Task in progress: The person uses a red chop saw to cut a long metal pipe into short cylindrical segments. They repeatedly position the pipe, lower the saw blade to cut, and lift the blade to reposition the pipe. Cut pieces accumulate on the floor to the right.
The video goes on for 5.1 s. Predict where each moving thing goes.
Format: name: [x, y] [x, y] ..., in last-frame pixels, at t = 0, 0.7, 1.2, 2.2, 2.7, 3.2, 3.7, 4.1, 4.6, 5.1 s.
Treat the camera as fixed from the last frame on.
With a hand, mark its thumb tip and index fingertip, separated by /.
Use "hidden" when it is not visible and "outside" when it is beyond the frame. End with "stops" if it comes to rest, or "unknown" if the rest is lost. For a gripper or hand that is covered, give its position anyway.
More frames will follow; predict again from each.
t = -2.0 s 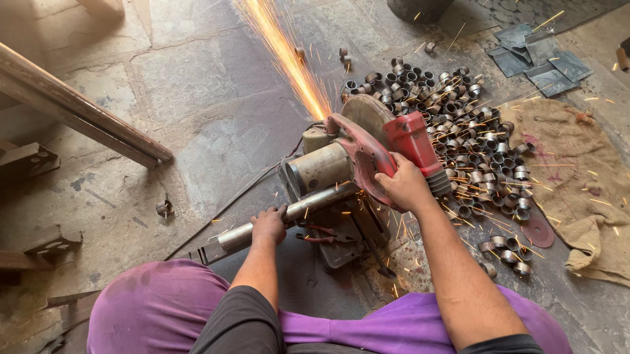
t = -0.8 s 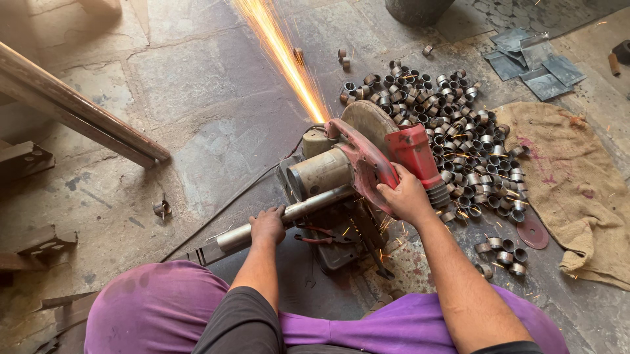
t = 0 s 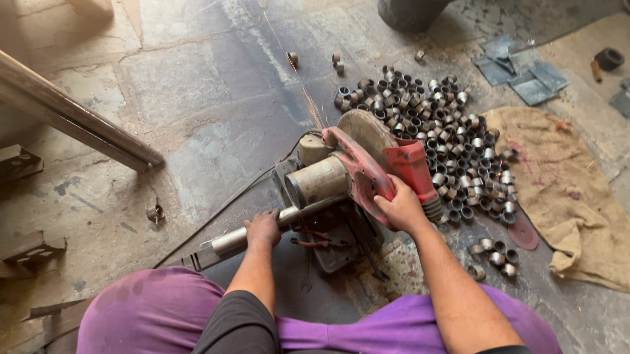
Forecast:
red chop saw: [360, 172] [358, 128] [354, 127] [356, 127] [358, 129] [357, 131] [356, 130] [355, 131] [358, 141] [359, 143]
long metal pipe: [282, 219] [292, 214] [306, 225] [269, 204] [294, 198] [288, 214] [299, 210] stops
left hand: [272, 231]/[277, 208] [258, 238]/[265, 213] [267, 239]/[284, 219] [242, 233]/[243, 210] [276, 221]/[277, 202] [259, 237]/[260, 216] [283, 231]/[276, 211] [283, 223]/[276, 208] stops
right hand: [375, 197]/[384, 175] [363, 124]/[363, 119] [359, 123]/[359, 118] [361, 123]/[359, 119] [361, 126]/[361, 120] [362, 128]/[361, 123] [361, 129]/[359, 125] [362, 130]/[365, 126] [367, 145]/[367, 141] [369, 147]/[368, 141]

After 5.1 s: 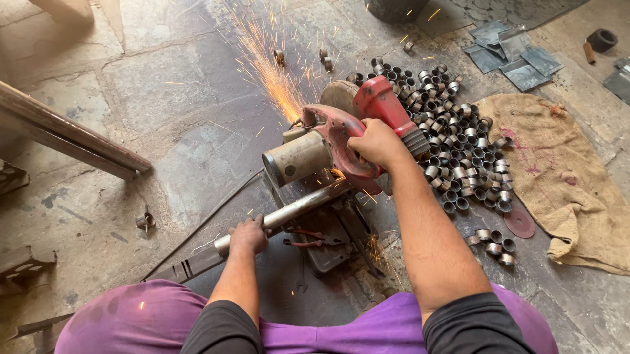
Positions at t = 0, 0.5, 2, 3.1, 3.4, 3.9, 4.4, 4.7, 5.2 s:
red chop saw: [342, 141] [342, 141] [344, 145] [345, 151] [346, 154] [346, 157] [347, 161] stops
right hand: [353, 145]/[352, 138] [355, 145]/[354, 138] [358, 153]/[358, 146] [360, 165]/[362, 151] [360, 169]/[363, 153] [361, 175]/[365, 158] [362, 181]/[367, 164] stops

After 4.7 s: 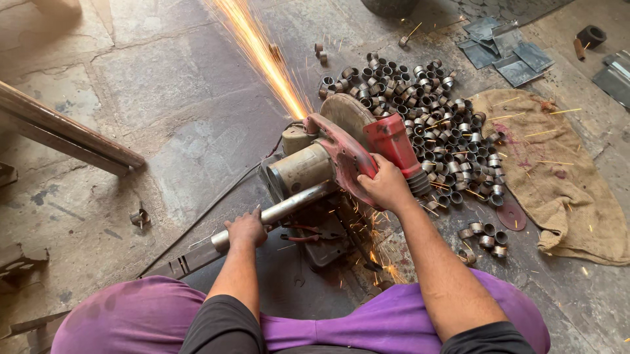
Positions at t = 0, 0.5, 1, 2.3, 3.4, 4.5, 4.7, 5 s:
red chop saw: [345, 155] [345, 157] [347, 157] [333, 113] [331, 114] [336, 117] [332, 118] [331, 120]
long metal pipe: [279, 211] [279, 212] [279, 212] [283, 210] [292, 187] [286, 203] stops
left hand: [270, 228]/[257, 209] [270, 229]/[258, 212] [272, 231]/[257, 211] [257, 230]/[259, 211] [281, 203]/[283, 186] [264, 224]/[262, 205] [265, 222]/[268, 203] [262, 223]/[266, 201]
right hand: [359, 177]/[364, 159] [361, 179]/[365, 160] [362, 180]/[367, 162] [339, 102]/[344, 100] [336, 106]/[340, 102] [343, 112]/[342, 110] stops

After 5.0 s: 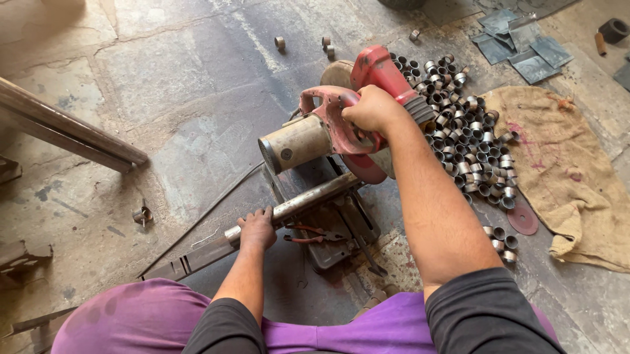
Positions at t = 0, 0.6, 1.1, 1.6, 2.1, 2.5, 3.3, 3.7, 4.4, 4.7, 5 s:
red chop saw: [338, 121] [344, 132] [345, 135] [346, 136] [345, 137] [345, 138] [348, 141] [349, 145] [350, 149] stops
right hand: [348, 116]/[352, 114] [357, 136]/[356, 131] [357, 139]/[358, 130] [358, 141]/[360, 132] [358, 142]/[362, 134] [360, 144]/[363, 136] [361, 150]/[364, 138] [363, 155]/[367, 141] [364, 163]/[369, 147] [365, 166]/[369, 150] [365, 170]/[369, 153]

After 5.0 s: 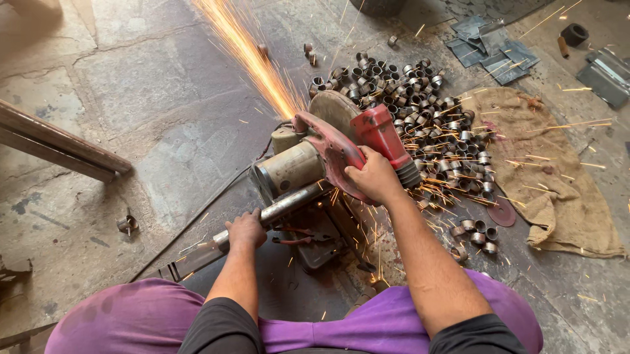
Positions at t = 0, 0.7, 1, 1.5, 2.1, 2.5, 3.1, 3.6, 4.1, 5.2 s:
red chop saw: [334, 153] [336, 158] [336, 160] [336, 160] [339, 163] [331, 133] [319, 111] [314, 115] [318, 128] [320, 131]
left hand: [256, 230]/[258, 210] [265, 231]/[257, 215] [266, 230]/[257, 214] [265, 233]/[258, 213] [269, 231]/[258, 211] [257, 232]/[257, 200] [253, 226]/[254, 203] [261, 221]/[257, 202] [260, 221]/[257, 203] [256, 222]/[255, 201]
right hand: [348, 169]/[351, 153] [350, 177]/[355, 162] [351, 180]/[356, 164] [351, 182]/[356, 165] [354, 188]/[360, 168] [340, 137]/[339, 131] [321, 103]/[327, 101] [320, 106]/[328, 106] [327, 128]/[330, 127] [329, 136]/[333, 129]

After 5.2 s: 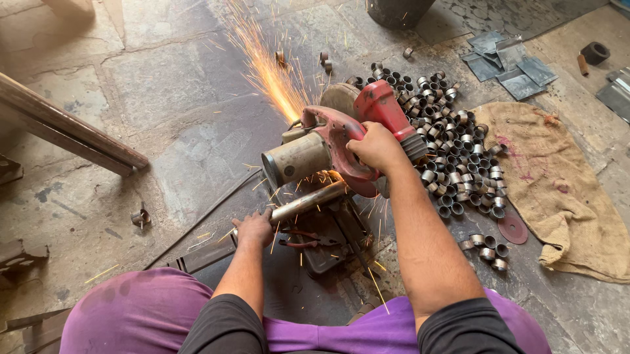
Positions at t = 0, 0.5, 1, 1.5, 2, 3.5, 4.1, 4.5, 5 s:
red chop saw: [341, 141] [341, 141] [343, 143] [342, 145] [343, 150] [345, 158] [347, 159] stops
right hand: [350, 146]/[354, 139] [352, 147]/[356, 141] [353, 150]/[356, 144] [354, 154]/[356, 144] [356, 163]/[360, 151] [357, 177]/[363, 162] [359, 179]/[365, 164] [360, 181]/[367, 166] [363, 184]/[369, 169]

